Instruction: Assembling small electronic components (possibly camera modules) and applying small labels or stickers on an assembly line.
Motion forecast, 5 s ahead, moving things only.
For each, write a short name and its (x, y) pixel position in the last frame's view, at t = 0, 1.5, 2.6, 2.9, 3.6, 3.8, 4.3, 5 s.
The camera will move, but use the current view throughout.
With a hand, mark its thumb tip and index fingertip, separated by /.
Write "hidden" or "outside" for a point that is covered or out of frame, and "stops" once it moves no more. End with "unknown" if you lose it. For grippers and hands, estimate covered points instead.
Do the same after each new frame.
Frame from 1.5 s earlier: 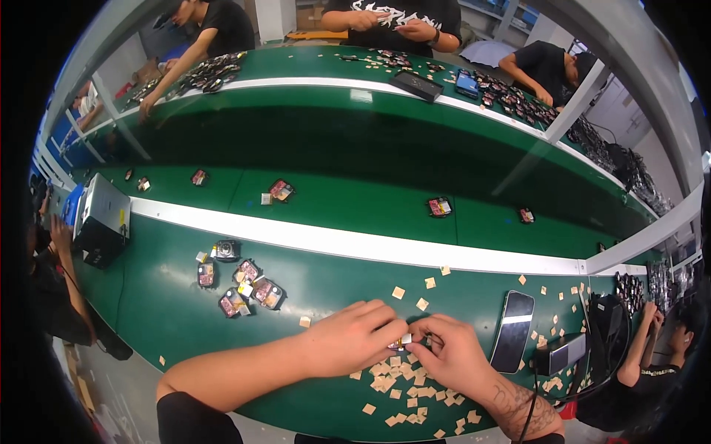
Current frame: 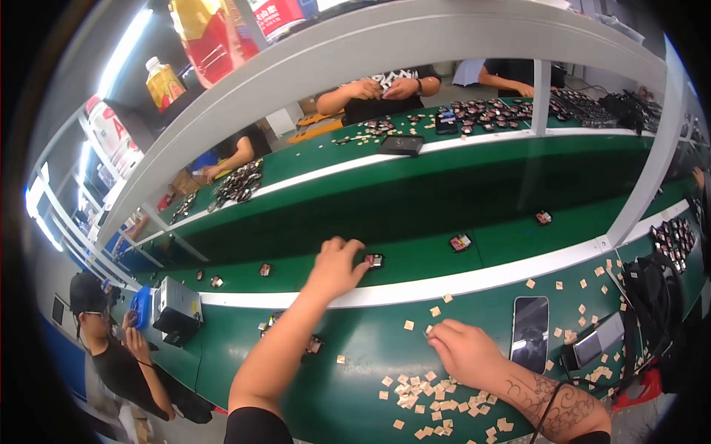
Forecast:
small black electronic module: (373, 261) (509, 237) stops
black tweezers: hidden (439, 354) (449, 343) (457, 345) (450, 350) (453, 345) (453, 346) (441, 352)
left hand: (364, 265)/(360, 248) (418, 366)/(430, 339) (415, 368)/(425, 353) (413, 370)/(425, 356) (416, 367)/(423, 353) (416, 366)/(424, 351) (411, 371)/(422, 357) (416, 367)/(422, 350)
right hand: (433, 342)/(432, 338) (455, 364)/(448, 357) (441, 346)/(437, 339) (448, 353)/(441, 342) (442, 353)/(436, 345) (441, 352)/(441, 343) (443, 351)/(436, 341) (438, 358)/(433, 347)

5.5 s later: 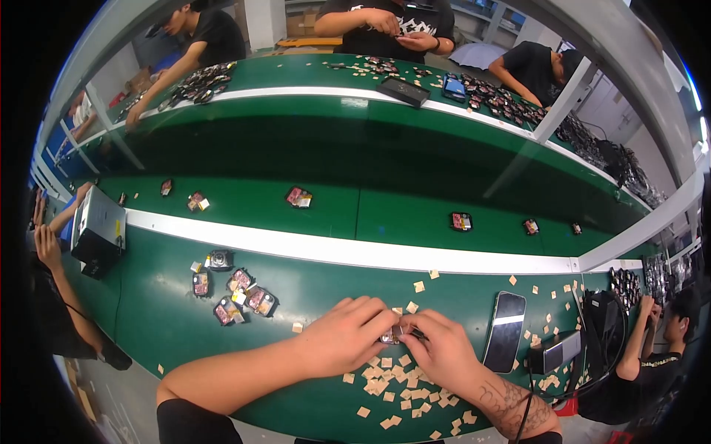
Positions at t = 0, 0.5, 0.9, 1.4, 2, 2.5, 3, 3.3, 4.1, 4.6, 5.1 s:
small black electronic module: (393, 334) (386, 333) (398, 338) (397, 336) (428, 333) (437, 220) stops
small black electronic module: (299, 198) (299, 198) (299, 198) (299, 198) (299, 198) (353, 203) (396, 316) (391, 318) (393, 327) (397, 326) (391, 325)
left hand: (383, 347)/(396, 322) (384, 347)/(396, 326) (383, 348)/(394, 326) (380, 349)/(395, 322) (385, 331)/(400, 305) (344, 214)/(351, 183) (390, 329)/(396, 299) (389, 289)/(394, 250) (385, 343)/(393, 313) (387, 344)/(394, 313) (385, 340)/(390, 309)
right hand: (404, 337)/(402, 323) (404, 335)/(402, 325) (402, 333)/(402, 328) (412, 332)/(412, 317) (412, 321)/(415, 304) (412, 319)/(412, 317) (411, 318)/(410, 315) (410, 320)/(410, 319) (419, 344)/(412, 332) (418, 348)/(416, 340) (419, 337)/(418, 332)

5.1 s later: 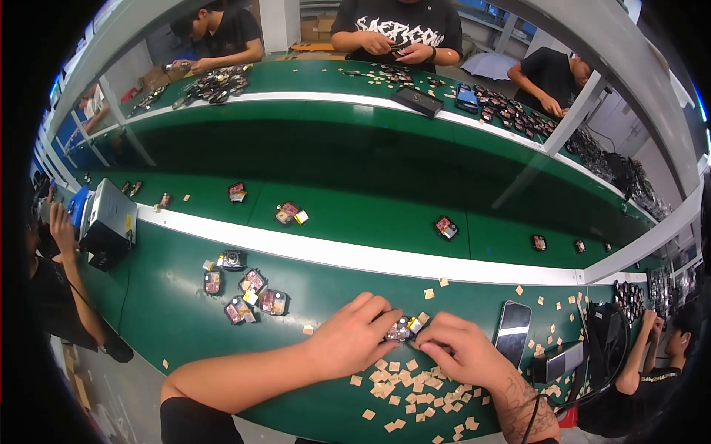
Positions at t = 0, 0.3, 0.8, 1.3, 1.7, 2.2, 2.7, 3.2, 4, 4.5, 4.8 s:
small black electronic module: (400, 330) (400, 329) (400, 338) (400, 333) (400, 337) (399, 333) (414, 231) (469, 229) stops
small black electronic module: (289, 213) (289, 213) (289, 213) (289, 213) (289, 213) (289, 213) (289, 213) (289, 213) (289, 213) (379, 226) (405, 272)
black tweezers: (435, 345) (430, 358) (429, 342) (424, 341) (427, 337) (420, 329) hidden hidden hidden hidden hidden
left hand: (393, 345)/(400, 314) (392, 343)/(402, 313) (393, 349)/(404, 328) (391, 351)/(391, 339) (391, 350)/(395, 334) (387, 350)/(393, 331) (406, 229)/(412, 215) unknown
right hand: (427, 342)/(426, 338) (416, 367)/(416, 359) (420, 342)/(412, 330) (416, 342)/(409, 330) (408, 340)/(406, 329) (411, 327)/(412, 316) (427, 317)/(443, 292) (433, 317)/(449, 288) (440, 311)/(433, 303) (429, 318)/(424, 311) (433, 318)/(430, 312)

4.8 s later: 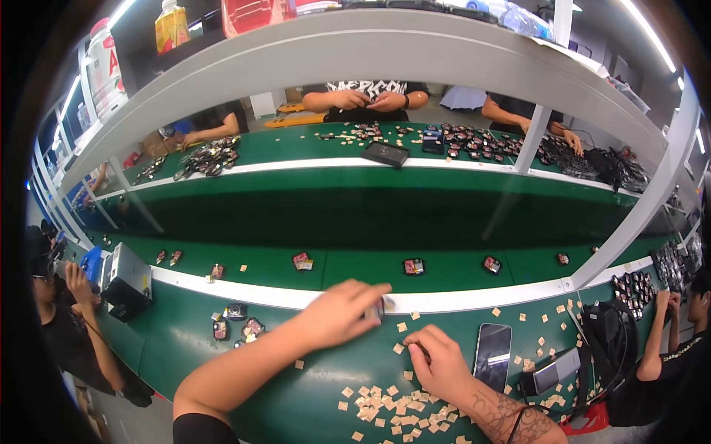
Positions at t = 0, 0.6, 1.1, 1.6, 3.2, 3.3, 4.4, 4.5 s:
small black electronic module: (375, 310) (372, 356) (370, 360) (372, 370) (365, 363) (365, 363) (352, 263) (353, 262)
black tweezers: hidden hidden (417, 352) (406, 364) (404, 372) (406, 375) hidden hidden
left hand: (373, 322)/(386, 289) (375, 380)/(376, 346) (377, 380)/(378, 354) (379, 389)/(378, 367) (378, 385)/(377, 369) (378, 386)/(377, 369) (342, 269)/(341, 254) (342, 267)/(342, 251)
right hand: (408, 347)/(404, 343) (402, 374)/(398, 367) (404, 357)/(405, 348) (395, 376)/(398, 363) (393, 373)/(392, 368) (391, 374)/(392, 367) (398, 353)/(401, 347) (399, 352)/(400, 347)

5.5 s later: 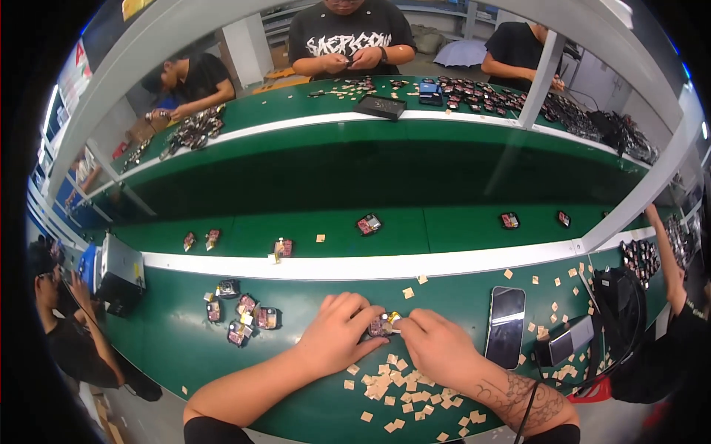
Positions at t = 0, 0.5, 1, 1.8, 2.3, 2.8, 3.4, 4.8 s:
small black electronic module: (381, 325) (400, 331) (400, 331) (391, 334) (391, 335) (394, 337) (387, 341) hidden
black tweezers: hidden (402, 337) (410, 340) (415, 340) (418, 344) (410, 347) (420, 336) hidden
left hand: (382, 342)/(382, 313) (387, 347)/(386, 317) (387, 350)/(387, 317) (383, 348)/(386, 319) (378, 351)/(385, 337) (378, 352)/(386, 337) (384, 352)/(385, 336) (384, 257)/(392, 230)
right hand: (409, 341)/(401, 328) (410, 342)/(404, 335) (410, 340)/(402, 330) (413, 342)/(400, 325) (405, 338)/(394, 327) (405, 340)/(396, 325) (403, 341)/(399, 331) (400, 324)/(400, 318)

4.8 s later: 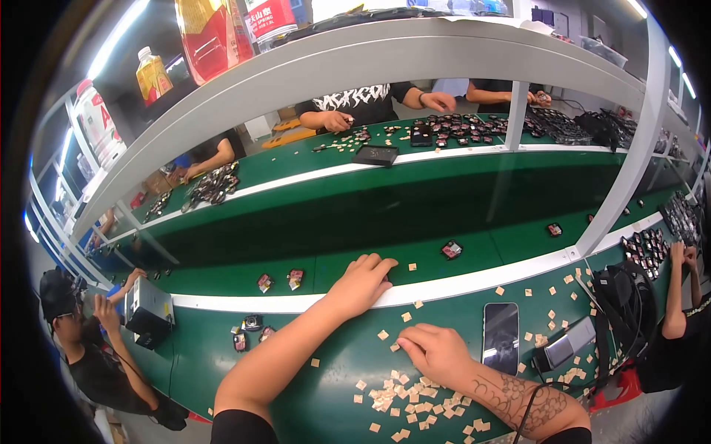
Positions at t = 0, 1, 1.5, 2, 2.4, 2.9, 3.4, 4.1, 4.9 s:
black tweezers: hidden hidden (403, 358) (405, 357) (410, 358) (428, 351) (407, 358) (415, 356) (410, 361)
left hand: (389, 289)/(393, 264) (388, 369)/(397, 337) (391, 370)/(393, 344) (390, 369)/(392, 348) (386, 369)/(390, 345) (380, 371)/(391, 358) (382, 371)/(388, 355) (388, 372)/(385, 356) (391, 373)/(385, 356)
right hand: (402, 343)/(401, 338) (418, 365)/(406, 357) (413, 361)/(406, 356) (418, 362)/(408, 355) (415, 354)/(402, 344) (416, 358)/(406, 348) (406, 360)/(396, 349) (400, 361)/(394, 349) (405, 359)/(399, 355)

